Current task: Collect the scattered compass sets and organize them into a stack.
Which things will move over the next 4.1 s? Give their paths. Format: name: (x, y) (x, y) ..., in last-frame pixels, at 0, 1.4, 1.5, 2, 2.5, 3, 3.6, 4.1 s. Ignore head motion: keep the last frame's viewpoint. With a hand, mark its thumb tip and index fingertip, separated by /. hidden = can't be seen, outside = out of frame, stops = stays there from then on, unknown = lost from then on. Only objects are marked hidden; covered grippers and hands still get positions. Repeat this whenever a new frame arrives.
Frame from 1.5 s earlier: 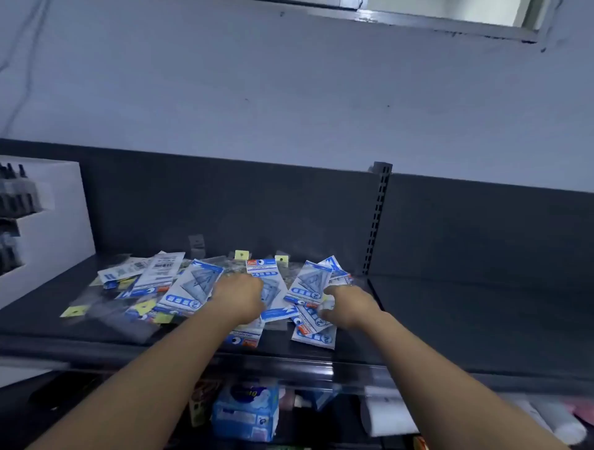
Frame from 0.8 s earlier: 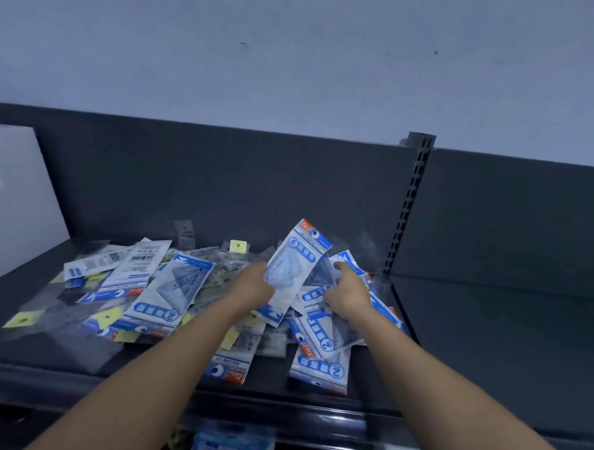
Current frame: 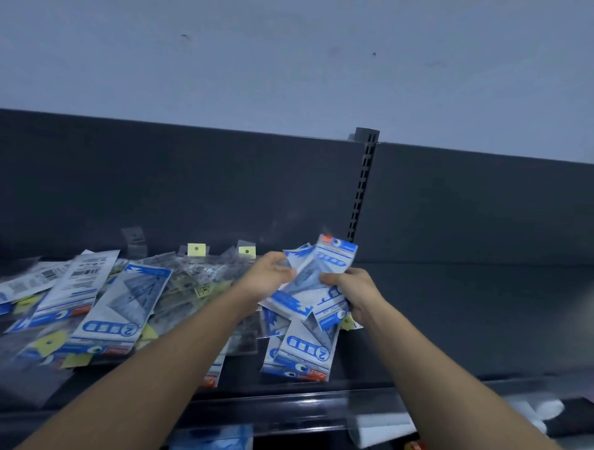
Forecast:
stack of blue-and-white geometry set packs: (314, 283) (336, 282) (337, 283) (337, 259) (370, 284) (381, 282) (386, 276) (384, 278)
blue-and-white geometry set pack: (311, 276) (336, 279) (337, 279) hidden hidden hidden hidden hidden
blue-and-white geometry set pack: hidden (302, 263) (297, 251) (325, 271) (352, 275) (365, 272) (371, 265) (367, 267)
left hand: (296, 274)/(290, 262) (298, 268)/(287, 271) (294, 254)/(288, 260) (319, 266)/(330, 256) (307, 266)/(319, 267) (317, 279)/(308, 272) (311, 255)/(316, 256) (312, 281)/(310, 281)
right hand: (319, 283)/(324, 278) (342, 282)/(346, 280) (344, 281)/(348, 279) (352, 227)/(332, 249) (378, 284)/(382, 278) (390, 279)/(392, 273) stops

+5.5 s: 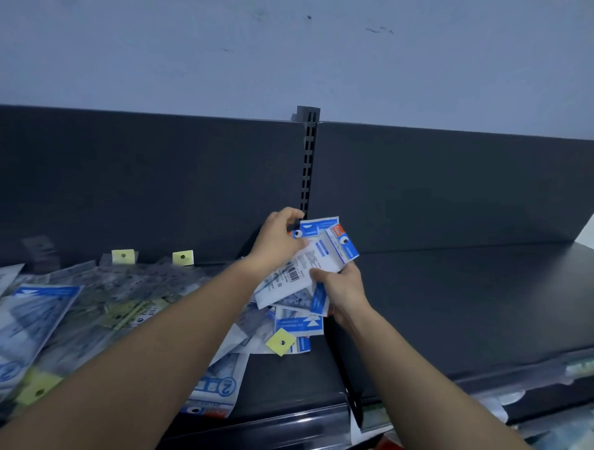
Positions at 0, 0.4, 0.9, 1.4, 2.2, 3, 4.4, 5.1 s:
stack of blue-and-white geometry set packs: (311, 269) (346, 269) (348, 278) (312, 287) (285, 294) (291, 297) (279, 294) (222, 299)
blue-and-white geometry set pack: (306, 267) (350, 258) (350, 265) hidden hidden hidden hidden hidden
blue-and-white geometry set pack: (257, 336) (263, 333) (276, 301) (308, 283) (289, 284) (300, 284) (288, 280) hidden
blue-and-white geometry set pack: (219, 380) (219, 380) (219, 380) (219, 380) (195, 346) (195, 337) (185, 246) (203, 311)
left hand: (306, 240)/(305, 222) (290, 352)/(298, 304) (291, 265)/(292, 264) (289, 239)/(294, 237) (220, 346)/(232, 308) (210, 357)/(200, 336) (174, 195)/(174, 207) (195, 309)/(208, 282)
right hand: (311, 273)/(319, 259) (355, 269)/(370, 251) (347, 276)/(359, 263) (314, 273)/(322, 263) (296, 283)/(304, 270) (300, 288)/(316, 276) (292, 290)/(301, 272) (226, 294)/(234, 278)

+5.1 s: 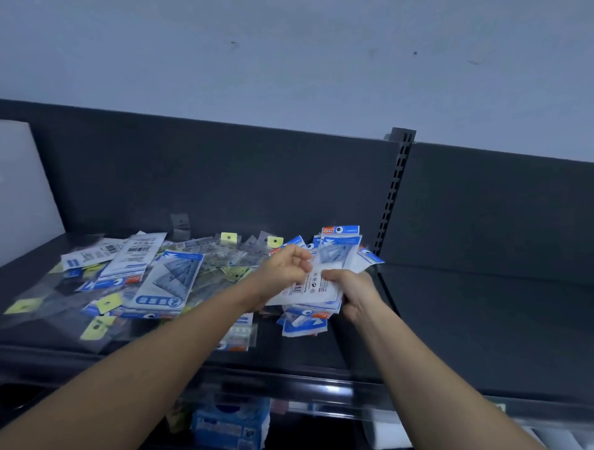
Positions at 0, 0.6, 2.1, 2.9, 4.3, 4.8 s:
stack of blue-and-white geometry set packs: (320, 280) (280, 270) (235, 251) (214, 258) (237, 227) (320, 247)
blue-and-white geometry set pack: (314, 283) (271, 274) hidden hidden hidden hidden
blue-and-white geometry set pack: (167, 283) (175, 273) (230, 268) (212, 276) hidden hidden
blue-and-white geometry set pack: (132, 259) (132, 259) (153, 255) (236, 239) hidden hidden
left hand: (305, 281)/(315, 263) (189, 280)/(185, 273) (154, 266)/(145, 265) (207, 242)/(216, 253) (241, 239)/(236, 222) (318, 248)/(318, 234)
right hand: (321, 278)/(326, 267) (290, 265)/(298, 258) (249, 247)/(257, 241) (228, 253)/(238, 248) (262, 226)/(267, 217) (348, 248)/(348, 240)

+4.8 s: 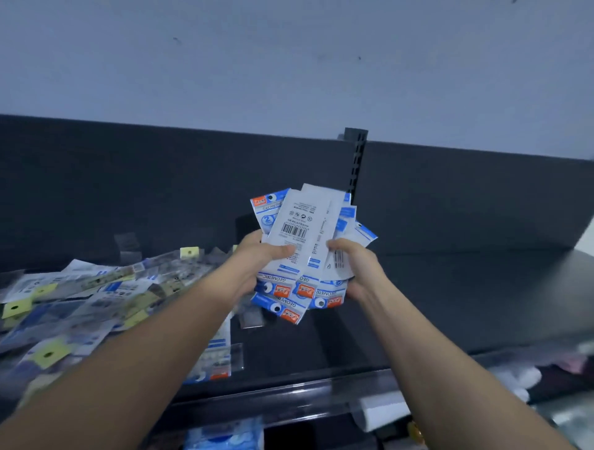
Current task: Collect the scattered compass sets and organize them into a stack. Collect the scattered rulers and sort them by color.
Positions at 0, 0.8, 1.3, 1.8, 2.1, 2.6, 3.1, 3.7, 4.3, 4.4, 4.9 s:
stack of blue-and-white geometry set packs: (306, 251) (568, 276) outside outside outside outside outside outside hidden hidden hidden
left hand: (296, 252)/(292, 238) (516, 267)/(514, 258) (573, 259)/(571, 252) (586, 248)/(583, 244) (589, 253)/(578, 250) outside/(585, 260) (586, 274)/(556, 266) (578, 327)/(560, 322) outside/(435, 432) outside/(394, 436) (246, 372)/(234, 380)
right hand: (325, 248)/(323, 239) (555, 273)/(547, 266) outside outside outside outside outside/(587, 238) (575, 308)/(544, 289) (472, 379)/(440, 358) (441, 377)/(412, 358) (290, 321)/(273, 309)

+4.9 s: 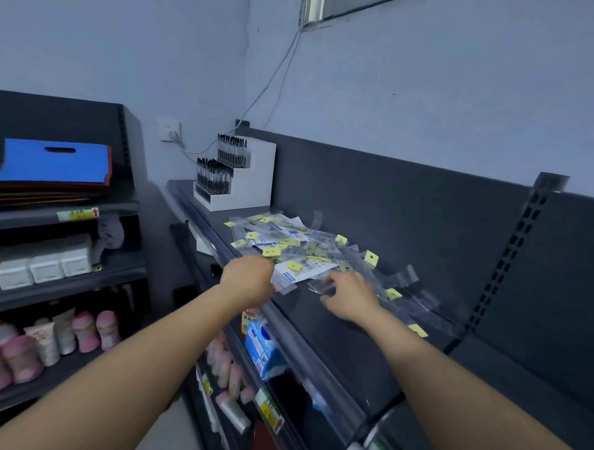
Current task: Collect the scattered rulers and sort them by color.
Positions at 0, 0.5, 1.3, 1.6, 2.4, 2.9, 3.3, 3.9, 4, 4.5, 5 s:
bunch of clear rulers with blue print: hidden hidden (353, 222) (333, 224) (343, 234) (358, 210) (360, 219) (367, 224) (368, 223) (357, 242) (347, 256)
bunch of clear rulers with yellow tags: hidden hidden hidden hidden hidden (320, 233) (323, 253) (326, 257) (327, 256) (327, 260) (321, 269)
left hand: (268, 277)/(261, 276) (298, 254)/(295, 249) (310, 231)/(311, 228) (318, 230)/(320, 226) (312, 241)/(312, 234) (326, 231)/(326, 234) (317, 256)/(325, 249) (315, 257)/(333, 255) (321, 247)/(337, 254) (327, 251)/(321, 235) (327, 254)/(333, 231)
right hand: (323, 295)/(326, 283) (333, 268)/(349, 263) (350, 239)/(355, 244) (340, 238)/(346, 240) (346, 248)/(350, 247) (356, 226)/(357, 225) (356, 234)/(360, 235) (364, 241)/(367, 242) (365, 241)/(367, 241) (353, 257)/(357, 255) (339, 258)/(342, 255)

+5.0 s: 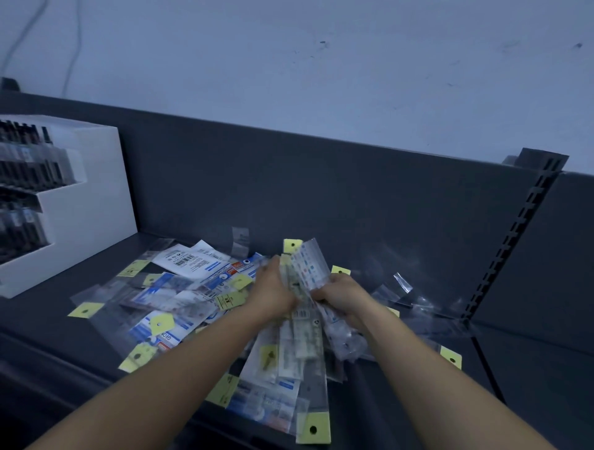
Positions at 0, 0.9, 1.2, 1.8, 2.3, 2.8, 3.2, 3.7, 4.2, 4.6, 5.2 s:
bunch of clear rulers with blue print: (322, 288) (320, 277) (309, 290) (314, 306) (322, 286) (335, 270) (326, 251) (341, 253) (330, 247) (343, 260) (312, 296)
bunch of clear rulers with yellow tags: (302, 325) (233, 295) (245, 303) (264, 302) (278, 299) (273, 264) (277, 256) (261, 249) (279, 253) (271, 247) (251, 265)
left hand: (301, 299)/(290, 260) (242, 293)/(243, 282) (254, 296)/(251, 276) (278, 279)/(270, 273) (296, 285)/(292, 265) (281, 246)/(280, 228) (285, 246)/(293, 235) (263, 237)/(269, 228) (284, 243)/(292, 228) (270, 234)/(275, 220) (253, 250)/(256, 239)
right hand: (314, 296)/(313, 288) (310, 286)/(311, 280) (297, 295)/(301, 289) (299, 299)/(301, 287) (310, 289)/(313, 285) (322, 277)/(319, 270) (308, 258)/(315, 247) (327, 253)/(334, 237) (305, 242)/(312, 234) (324, 253)/(330, 246) (323, 330)/(330, 313)

